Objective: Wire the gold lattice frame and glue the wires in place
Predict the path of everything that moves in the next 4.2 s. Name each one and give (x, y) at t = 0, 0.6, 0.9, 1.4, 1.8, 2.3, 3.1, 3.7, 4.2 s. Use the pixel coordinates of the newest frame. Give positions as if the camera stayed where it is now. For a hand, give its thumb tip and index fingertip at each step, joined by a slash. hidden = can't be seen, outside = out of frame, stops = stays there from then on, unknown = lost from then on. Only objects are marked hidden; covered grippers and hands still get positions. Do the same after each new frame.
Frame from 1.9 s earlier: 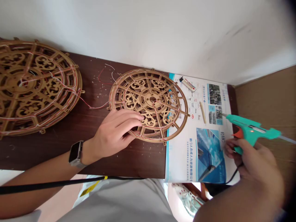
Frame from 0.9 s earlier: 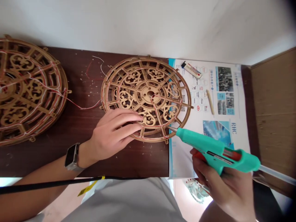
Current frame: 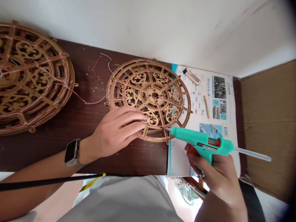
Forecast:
teal hot glue gun: (203, 144) (197, 147) (199, 147) (221, 153) (221, 143) (209, 136) (203, 137) (202, 137) (205, 138)
left hand: (141, 129)/(145, 127) (140, 128)/(147, 129) (138, 129)/(141, 134) (140, 130)/(141, 132) stops
right hand: (189, 150)/(187, 152) (185, 155)/(181, 160) (188, 157)/(184, 154) (198, 157)/(197, 153) (205, 146)/(196, 151) (196, 142)/(194, 157) (187, 140)/(184, 153) (185, 140)/(184, 153) (188, 141)/(180, 142)

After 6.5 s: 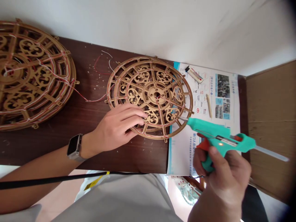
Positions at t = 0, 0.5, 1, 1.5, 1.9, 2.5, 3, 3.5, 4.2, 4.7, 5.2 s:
teal hot glue gun: (219, 139) (239, 130) (226, 131) stops
left hand: (141, 125)/(143, 125) (142, 125)/(145, 123) (141, 127)/(145, 125) (140, 125)/(145, 124) (139, 123)/(144, 122) (136, 120)/(144, 122) (140, 123)/(145, 122) (138, 124)/(144, 122) stops
right hand: (212, 143)/(207, 147) (228, 132)/(224, 135) (194, 139)/(192, 134) (150, 137)/(148, 142) (153, 133)/(151, 135) (227, 140)/(245, 129) (168, 135)/(163, 128) (163, 131)/(165, 137) (161, 130)/(161, 133) (168, 133)/(164, 129) (164, 135)/(161, 133)

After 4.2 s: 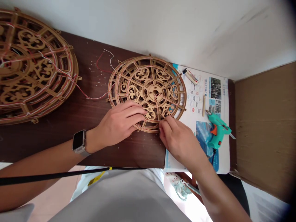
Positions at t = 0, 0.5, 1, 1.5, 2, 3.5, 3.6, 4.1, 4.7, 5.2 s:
right hand: (160, 127)/(160, 130) (167, 130)/(164, 126) (164, 131)/(160, 130) (160, 127)/(160, 130) (161, 129)/(162, 133) (162, 128)/(158, 133) (162, 127)/(158, 133) (178, 132)/(185, 143) (156, 136)/(156, 132) (159, 134)/(159, 130)

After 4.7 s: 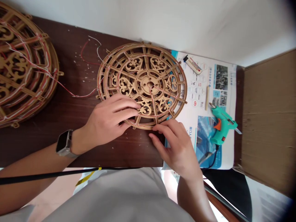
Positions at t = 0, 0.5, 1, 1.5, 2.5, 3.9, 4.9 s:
right hand: (153, 134)/(152, 130) (156, 133)/(156, 128) (152, 132)/(152, 132) (150, 136)/(147, 131) (149, 139)/(147, 130) (146, 140)/(143, 129) (131, 147)/(137, 129)

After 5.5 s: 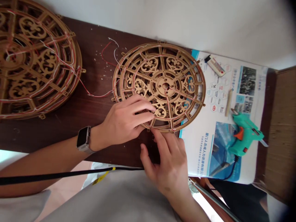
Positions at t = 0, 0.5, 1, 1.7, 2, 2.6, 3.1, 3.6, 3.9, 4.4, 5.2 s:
left hand: (146, 117)/(153, 120) (145, 118)/(153, 119) (146, 119)/(154, 119) (146, 118)/(153, 119) (145, 118)/(153, 120) (145, 117)/(154, 118) (150, 119)/(155, 118) (152, 121)/(156, 118) (151, 122)/(155, 117) stops
right hand: (145, 145)/(151, 129) (146, 142)/(150, 130) (154, 143)/(153, 131) (150, 141)/(149, 130) (153, 139)/(153, 128) (190, 121)/(191, 114) (160, 113)/(159, 115) (158, 114)/(160, 116) (158, 115)/(160, 117) stops

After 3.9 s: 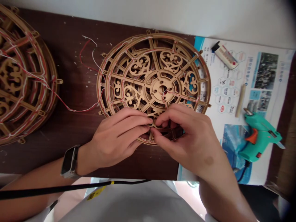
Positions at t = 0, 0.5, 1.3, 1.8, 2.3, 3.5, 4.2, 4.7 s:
round gold lattice frame: (161, 88) (161, 88) (162, 89) (162, 89) (161, 89) (151, 88) (163, 100) (164, 98)
left hand: (147, 135)/(151, 129) (147, 135)/(151, 130) (148, 136)/(151, 130) (146, 133)/(150, 131) (146, 134)/(151, 132) (149, 135)/(152, 135) (164, 143)/(157, 142) (165, 142)/(152, 142)
right hand: (156, 126)/(158, 128) (157, 127)/(157, 130) (157, 126)/(157, 129) (160, 126)/(158, 130) (157, 126)/(158, 130) (208, 89)/(212, 90) (227, 92)/(231, 74) (226, 89)/(230, 77)

